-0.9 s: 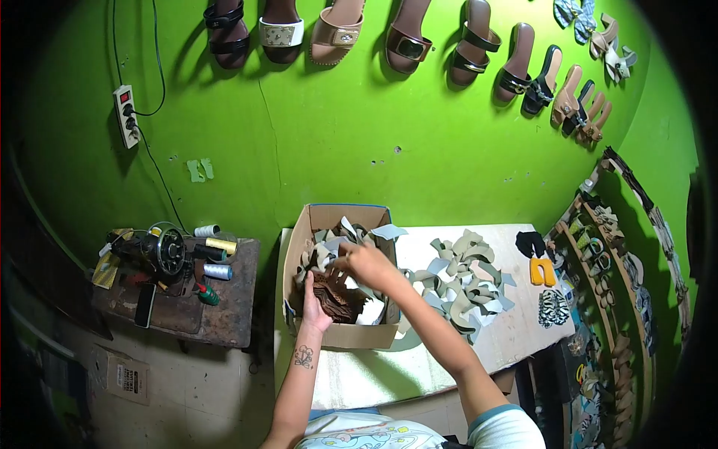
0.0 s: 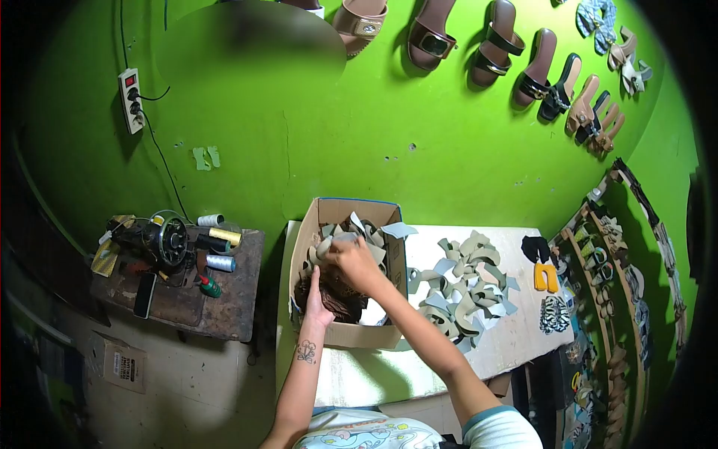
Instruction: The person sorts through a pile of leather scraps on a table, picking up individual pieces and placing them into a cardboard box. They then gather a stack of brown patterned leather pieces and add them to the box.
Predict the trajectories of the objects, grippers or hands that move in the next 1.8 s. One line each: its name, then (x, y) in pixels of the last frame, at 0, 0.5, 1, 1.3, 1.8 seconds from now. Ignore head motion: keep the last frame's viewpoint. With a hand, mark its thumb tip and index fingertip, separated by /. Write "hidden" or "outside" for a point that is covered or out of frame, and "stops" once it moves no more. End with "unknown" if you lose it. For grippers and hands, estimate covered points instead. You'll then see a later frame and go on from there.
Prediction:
stack of brown patterned leather pieces: (334, 296) (331, 297) (325, 277) (324, 298) (329, 305)
left hand: (315, 267)/(336, 265) (319, 269)/(327, 266) (294, 241)/(318, 248) (296, 263)/(320, 272) (294, 277)/(316, 286)
right hand: (338, 265)/(329, 261) (361, 286)/(353, 279) (362, 307)/(364, 280) (368, 249)/(374, 231) (370, 310)/(363, 287)

